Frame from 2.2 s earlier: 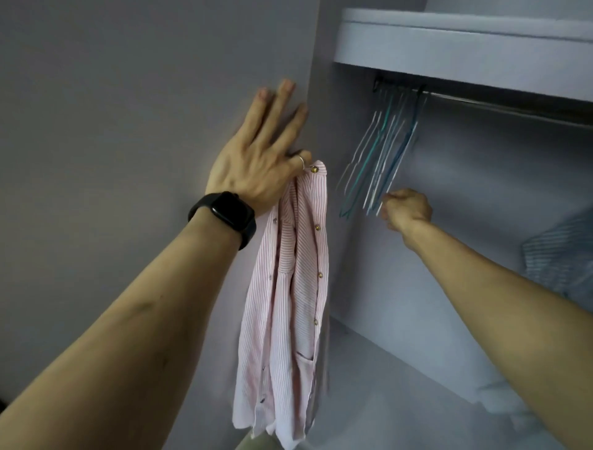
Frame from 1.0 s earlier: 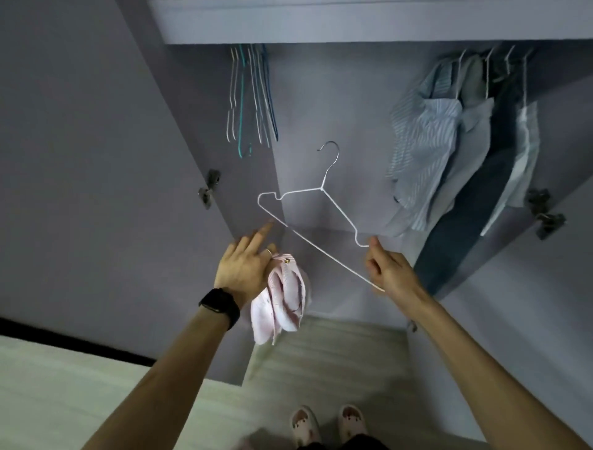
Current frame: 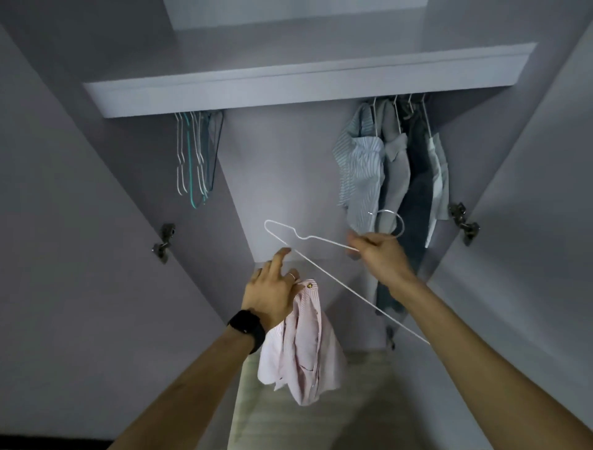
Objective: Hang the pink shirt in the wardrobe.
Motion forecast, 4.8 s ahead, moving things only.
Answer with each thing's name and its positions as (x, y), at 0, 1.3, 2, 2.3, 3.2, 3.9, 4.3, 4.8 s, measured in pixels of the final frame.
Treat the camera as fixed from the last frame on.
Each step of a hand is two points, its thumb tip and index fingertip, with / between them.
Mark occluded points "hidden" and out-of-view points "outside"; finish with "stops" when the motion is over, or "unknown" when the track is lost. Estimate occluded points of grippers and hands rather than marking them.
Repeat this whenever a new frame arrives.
pink striped shirt: (302, 345) (294, 303) (282, 287) (274, 296) (277, 306) (279, 229) (266, 244) (260, 246)
white wire hanger: (347, 264) (369, 246) (315, 251) (314, 257) (322, 234) (273, 112) (258, 165) (252, 147)
left hand: (302, 283)/(294, 283) (234, 202)/(237, 207) (277, 203)/(281, 204) (255, 227)/(259, 225) (300, 220)/(297, 214) (242, 116)/(240, 101) (208, 151)/(213, 139) (203, 127)/(208, 112)
right hand: (348, 236)/(346, 249) (370, 228)/(371, 234) (305, 239)/(315, 255) (287, 239)/(291, 244) (307, 206)/(307, 214) (322, 219)/(326, 224) (353, 137)/(351, 142) (345, 131)/(343, 136)

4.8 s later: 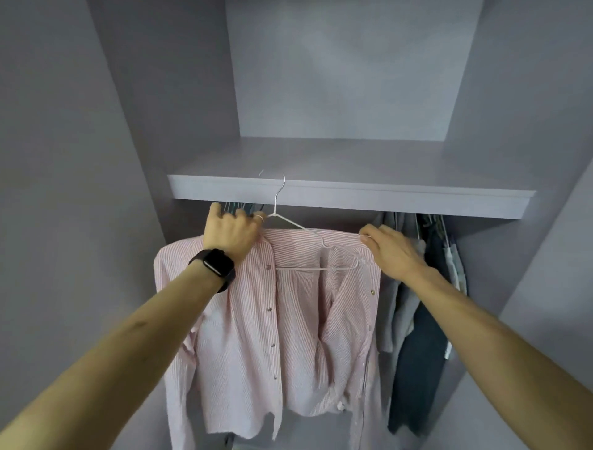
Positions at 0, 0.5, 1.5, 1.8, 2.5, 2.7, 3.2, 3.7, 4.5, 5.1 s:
pink striped shirt: (273, 329) (297, 329) (310, 369) (297, 359) (295, 355) (297, 357) (284, 365) (282, 365) (306, 380) (316, 352)
white wire hanger: (283, 239) (306, 260) (321, 284) (320, 278) (290, 278) (288, 280) (283, 294) (280, 294) (307, 290) (324, 275)
left hand: (247, 220)/(253, 208) (275, 250)/(275, 254) (303, 294)/(301, 283) (293, 316)/(295, 295) (292, 268)/(284, 269) (289, 269)/(282, 271) (271, 282)/(274, 277) (279, 283)/(276, 278) (304, 283)/(299, 282) (308, 260)/(313, 244)
right hand: (364, 236)/(362, 239) (353, 230)/(352, 234) (344, 296)/(339, 287) (352, 283)/(351, 293) (340, 287)/(341, 286) (356, 288)/(351, 280) (371, 302)/(365, 303) (316, 301)/(313, 292) (326, 300)/(327, 292) (336, 289)/(342, 293)

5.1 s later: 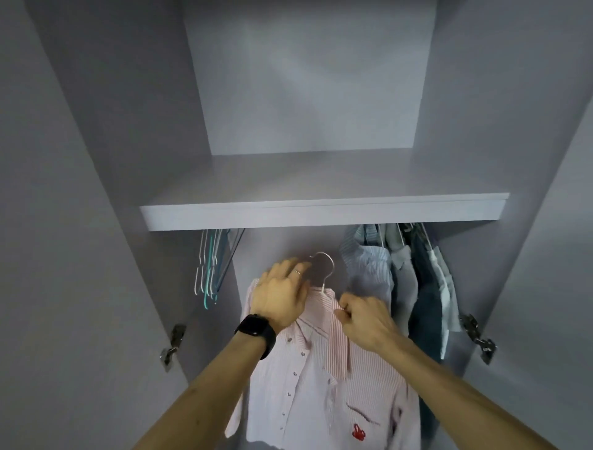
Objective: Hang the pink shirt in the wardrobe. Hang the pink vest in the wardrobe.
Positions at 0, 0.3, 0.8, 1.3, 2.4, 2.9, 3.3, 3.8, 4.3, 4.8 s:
pink striped shirt: (324, 376) (327, 353) (341, 336) (342, 305) (349, 311) (355, 308) stops
white wire hanger: (322, 292) (322, 273) (334, 263) (345, 222) (356, 218) (356, 221) (356, 225) (356, 225) hidden hidden
left hand: (306, 280)/(308, 262) (285, 226)/(275, 192) (289, 220)/(276, 194) (289, 219)/(276, 194) (289, 220)/(276, 195) (293, 224)/(277, 194) (302, 328)/(294, 295) (359, 383)/(356, 351) outside unknown
right hand: (337, 306)/(343, 309) (331, 289)/(336, 292) (339, 278)/(342, 283) (346, 237)/(352, 241) (364, 246)/(367, 244) (358, 271)/(359, 260) (387, 340)/(383, 324) (404, 391)/(403, 377) outside unknown

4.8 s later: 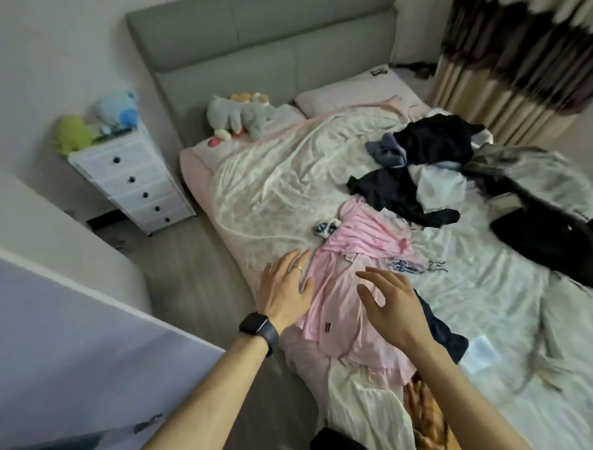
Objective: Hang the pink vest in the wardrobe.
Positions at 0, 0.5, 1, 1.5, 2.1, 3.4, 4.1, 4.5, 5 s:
pink sleeveless vest: (361, 237) (361, 237) (360, 243) (362, 235) (414, 206) (67, 449) outside outside outside
left hand: (309, 279)/(306, 252) (345, 233)/(347, 216) (360, 208)/(365, 196) (355, 198)/(350, 198) (370, 126)/(358, 132) outside outside unknown
right hand: (361, 288)/(357, 275) (393, 248)/(394, 241) (406, 233)/(415, 237) (421, 231)/(420, 233) (513, 141)/(510, 140) (28, 259)/(61, 256) outside outside unknown

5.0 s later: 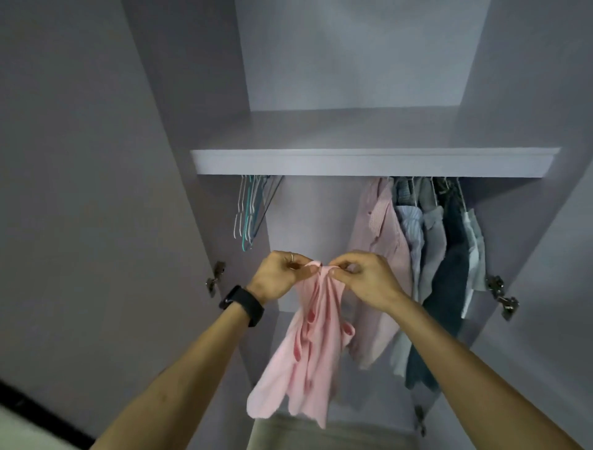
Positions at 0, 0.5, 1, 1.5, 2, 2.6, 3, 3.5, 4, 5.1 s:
pink sleeveless vest: (310, 345) (284, 349) (239, 302) (212, 309) (208, 316) (209, 315) (217, 309) (273, 353) (348, 377) (354, 347)
blue wire hanger: (265, 206) (265, 206) (265, 206) (266, 195) (264, 195) (286, 197) (284, 253) (305, 277) (371, 308) (420, 317)
left hand: (318, 269)/(317, 269) (282, 274)/(277, 277) (206, 236)/(207, 228) (192, 238)/(191, 227) (193, 239)/(193, 224) (189, 244)/(190, 230) (195, 248)/(196, 243) (278, 301)/(278, 297) (320, 312)/(335, 314) (302, 271)/(298, 275)
right hand: (329, 273)/(327, 269) (288, 276)/(287, 273) (273, 230)/(273, 227) (255, 217)/(260, 223) (244, 219)/(247, 223) (285, 219)/(288, 242) (295, 271)/(312, 290) (334, 304)/(363, 331) (378, 303)/(377, 303) (425, 327)/(426, 327)

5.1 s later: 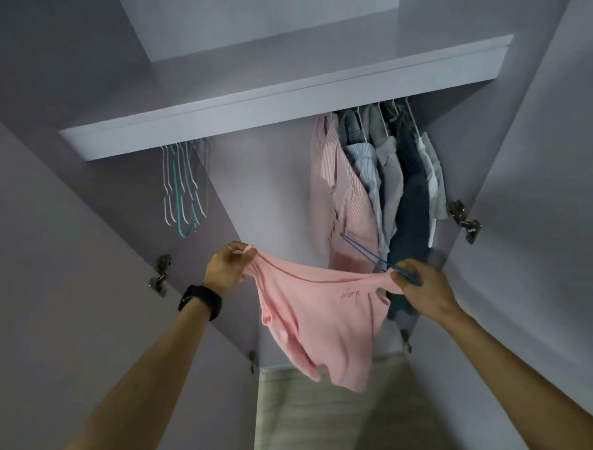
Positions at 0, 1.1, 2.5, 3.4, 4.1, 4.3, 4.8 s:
pink sleeveless vest: (324, 315) (325, 305) (292, 285) (276, 306) (283, 302) (267, 312) (281, 314)
blue wire hanger: (389, 264) (387, 271) (306, 212) (282, 234) (279, 238) (273, 243) (281, 243)
left hand: (253, 249)/(250, 254) (303, 232)/(302, 231) (259, 212)/(255, 212) (240, 236)/(239, 237) (243, 256)/(234, 238) (278, 224)/(272, 229) (280, 220)/(278, 229)
right hand: (394, 275)/(394, 277) (387, 257)/(389, 266) (316, 259)/(334, 259) (314, 222)/(317, 219) (330, 231)/(325, 226) (324, 235)/(319, 230) (362, 237)/(356, 233)

